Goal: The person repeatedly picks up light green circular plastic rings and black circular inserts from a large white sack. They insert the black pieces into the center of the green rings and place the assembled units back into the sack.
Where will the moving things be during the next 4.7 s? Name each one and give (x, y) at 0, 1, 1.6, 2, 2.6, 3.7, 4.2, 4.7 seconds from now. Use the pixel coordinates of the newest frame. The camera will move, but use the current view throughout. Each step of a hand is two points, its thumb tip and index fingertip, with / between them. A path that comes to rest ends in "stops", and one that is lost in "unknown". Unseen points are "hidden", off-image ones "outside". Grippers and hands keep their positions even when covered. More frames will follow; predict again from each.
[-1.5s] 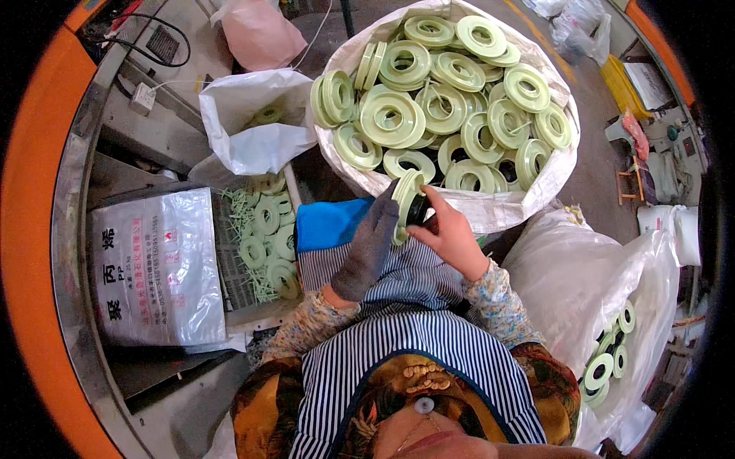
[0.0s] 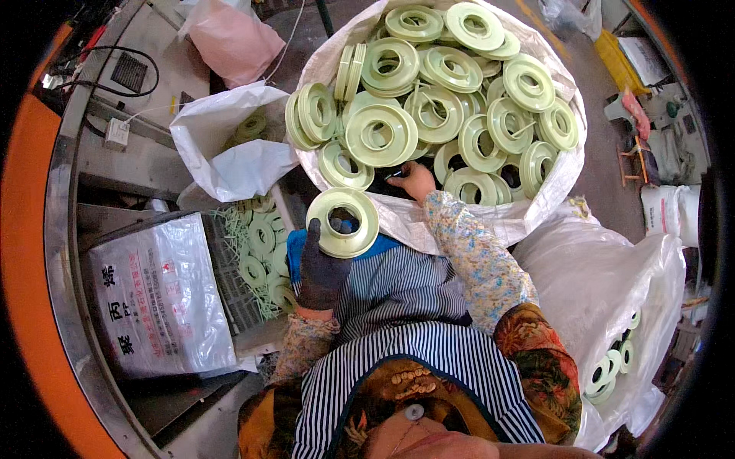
light green plastic ring: (342, 223) (380, 241) (382, 242) (386, 246) (383, 241) (377, 257) (380, 254) (382, 252)
black round insert: hidden (398, 245) (400, 242) (401, 252) (402, 244) (397, 258) stops
left hand: (329, 234)/(336, 217) (382, 257)/(384, 230) (385, 253)/(389, 227) (384, 260)/(389, 231) (391, 257)/(369, 215) (383, 273)/(371, 228) (386, 276)/(381, 236) (377, 269)/(368, 232)
right hand: (389, 180)/(403, 170) (398, 268)/(396, 213) (401, 266)/(397, 213) (406, 271)/(394, 226) (393, 274)/(408, 211) (400, 282)/(396, 227) (410, 280)/(388, 240) (395, 281)/(392, 232)

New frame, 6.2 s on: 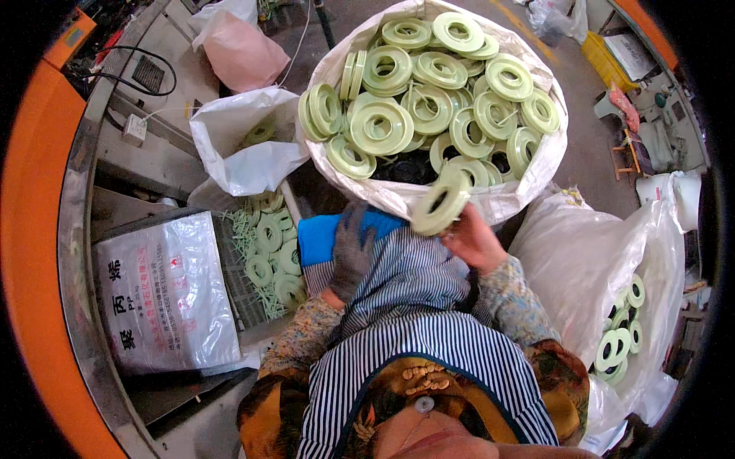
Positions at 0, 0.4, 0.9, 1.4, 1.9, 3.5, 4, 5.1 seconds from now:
light green plastic ring: (441, 203) (680, 326) hidden hidden hidden hidden hidden hidden
black round insert: (439, 203) (683, 328) hidden hidden hidden hidden hidden hidden
light green plastic ring: (380, 126) (380, 126) (375, 127) (391, 185) (387, 205) hidden hidden hidden
black round insert: hidden hidden hidden (408, 181) (404, 207) hidden hidden hidden
light green plastic ring: hidden hidden hidden (386, 127) (386, 127) (378, 139) (370, 202) (385, 213)
black round insert: hidden hidden hidden hidden hidden hidden (394, 200) (400, 215)
left hand: (378, 228)/(365, 200) (375, 173)/(376, 163) (383, 156)/(370, 146) (380, 194)/(373, 178) (394, 219)/(388, 187) (368, 165)/(353, 148) (344, 209)/(368, 186) (368, 207)/(389, 193)
right hand: (461, 198)/(438, 199) (436, 183)/(429, 177) (429, 184)/(431, 175) (404, 204)/(413, 151) (398, 231)/(407, 181) (417, 185)/(416, 182) (396, 224)/(402, 185) (408, 237)/(403, 192)

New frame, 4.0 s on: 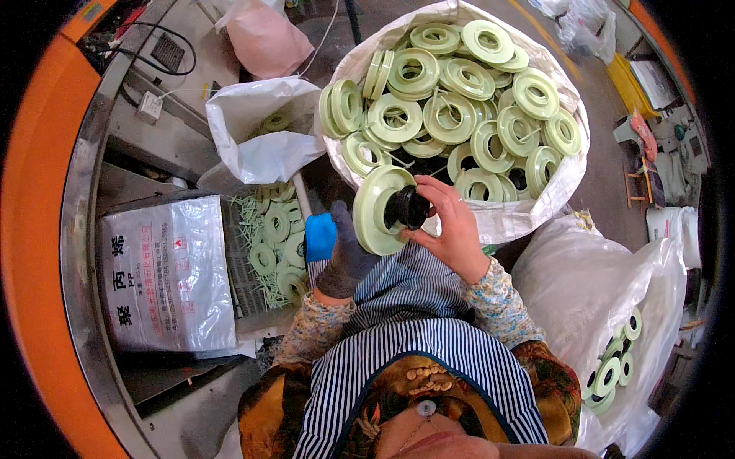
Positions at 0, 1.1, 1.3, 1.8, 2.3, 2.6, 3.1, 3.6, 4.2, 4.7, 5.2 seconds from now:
light green plastic ring: (385, 210) (398, 222) (403, 221) (685, 331) hidden hidden hidden hidden hidden hidden hidden
black round insert: (408, 208) (413, 224) (416, 225) hidden hidden hidden hidden hidden hidden hidden hidden
light green plastic ring: (366, 154) (366, 154) (366, 154) (363, 158) (346, 173) (387, 185) (401, 205) (406, 204) (411, 211) hidden hidden
black round insert: hidden hidden hidden hidden hidden (403, 187) (416, 210) (419, 213) (420, 214) hidden hidden
left hand: (356, 213)/(382, 191) (380, 212)/(403, 199) (381, 208)/(406, 200) (361, 159)/(331, 150) (333, 179)/(330, 164) (383, 205)/(377, 180) (395, 227)/(394, 196) (394, 230)/(400, 200) (389, 227)/(395, 201) (345, 111)/(324, 96) (311, 123)/(317, 112)
right hand: (407, 232)/(417, 194) (418, 247)/(418, 201) (443, 213)/(448, 185) (483, 170)/(462, 162) (439, 173)/(437, 164) (416, 178)/(407, 157) (417, 237)/(411, 182) (420, 235)/(416, 185) (456, 213)/(459, 184) (516, 176)/(489, 160) (396, 191)/(389, 173)

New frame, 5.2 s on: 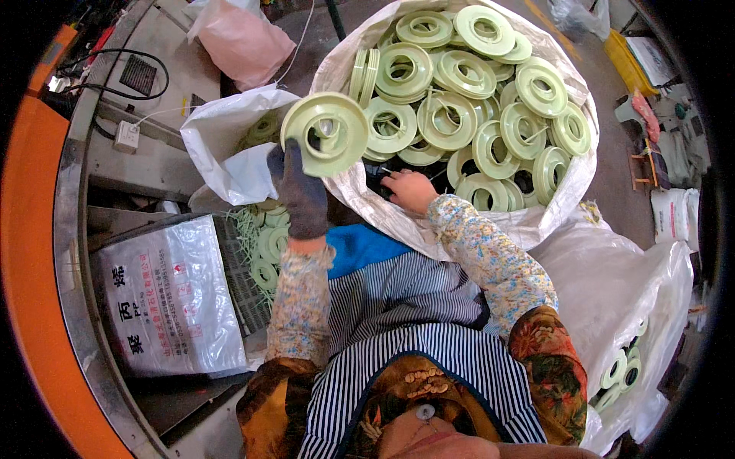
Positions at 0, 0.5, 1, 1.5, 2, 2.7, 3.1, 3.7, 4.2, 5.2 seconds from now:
light green plastic ring: (325, 134) (383, 221) (391, 244) (396, 248) (402, 249) (639, 265) hidden hidden hidden hidden
black round insert: (385, 181) (397, 220) (413, 241) (413, 248) (418, 250) (639, 265) hidden hidden hidden hidden
light green plastic ring: (311, 136) (311, 136) (311, 136) (311, 136) (311, 136) (311, 136) (324, 125) (386, 221) (400, 274) (410, 268)
black round insert: hidden hidden hidden hidden hidden hidden (409, 188) (401, 213) (420, 248) (423, 248)
left hand: (293, 143)/(299, 129) (383, 234)/(376, 210) (388, 257)/(378, 225) (395, 267)/(387, 234) (396, 260)/(399, 239) (313, 174)/(299, 159) (314, 131)/(300, 122) (388, 231)/(379, 210) (391, 262)/(399, 243) (394, 255)/(398, 235)
right hand: (394, 200)/(386, 181) (407, 214)/(401, 194) (418, 262)/(400, 224) (424, 271)/(407, 230) (417, 256)/(431, 215) (595, 263)/(589, 219) (420, 195)/(411, 186) (408, 241)/(416, 220) (426, 273)/(418, 232) (433, 263)/(446, 209)

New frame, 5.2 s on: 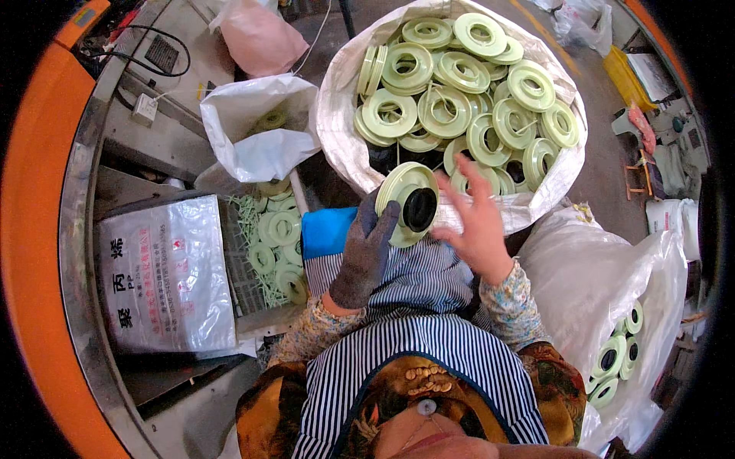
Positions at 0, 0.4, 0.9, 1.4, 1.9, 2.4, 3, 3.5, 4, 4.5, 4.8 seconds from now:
light green plastic ring: (408, 204) (449, 188) (630, 388) hidden hidden hidden hidden hidden hidden hidden hidden
black round insert: (419, 209) (458, 187) (631, 391) hidden hidden hidden hidden hidden hidden hidden hidden
light green plastic ring: (389, 112) (389, 112) (392, 114) (357, 155) (395, 189) (409, 193) (412, 202) (484, 199) hidden hidden hidden
black round insert: hidden hidden hidden (418, 167) (411, 196) (418, 200) (422, 208) (492, 198) hidden hidden hidden
light green plastic ring: (378, 70) (378, 70) (378, 70) (386, 95) (398, 128) (412, 145) (426, 164) (426, 164) (433, 168) (336, 165) (348, 187)
left hand: (392, 215)/(397, 195) (405, 185)/(400, 161) (392, 140)/(396, 116) (359, 175)/(349, 150) (393, 209)/(397, 182) (396, 209)/(395, 177) (391, 213)/(396, 184) (406, 187)/(401, 168) (423, 189)/(418, 161) (304, 180)/(314, 168) (311, 200)/(330, 186)
right hand: (429, 226)/(440, 174) (475, 196)/(471, 182) (424, 182)/(423, 176) (429, 161)/(430, 151) (408, 224)/(409, 163) (421, 206)/(443, 163) (425, 222)/(430, 185) (511, 206)/(507, 194) (457, 183)/(460, 173) (427, 187)/(426, 184) (412, 182)/(415, 180)

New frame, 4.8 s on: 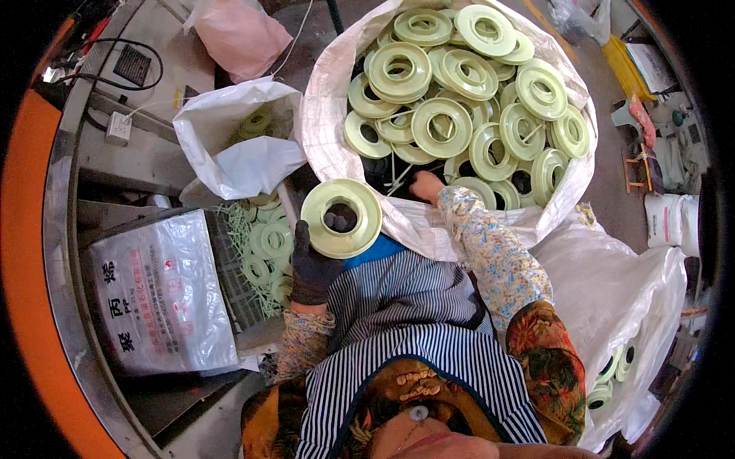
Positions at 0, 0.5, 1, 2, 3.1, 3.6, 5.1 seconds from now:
light green plastic ring: (341, 218) (341, 232) (377, 265) (393, 262) (406, 273) (502, 244) hidden
light green plastic ring: hidden hidden hidden (365, 250) (380, 258) (378, 272) (325, 169)
black round insert: hidden hidden (396, 245) (414, 236) (418, 257) (497, 236) hidden
left hand: (302, 226)/(321, 208) (325, 233)/(332, 213) (366, 260)/(358, 227) (395, 253)/(377, 213) (404, 255)/(386, 223) (376, 269)/(357, 247) (329, 179)/(315, 163)
right hand: (409, 187)/(413, 184) (434, 178)/(433, 170) (399, 248)/(390, 210) (401, 259)/(427, 201) (411, 284)/(413, 247) (535, 241)/(511, 223) (429, 186)/(429, 180)

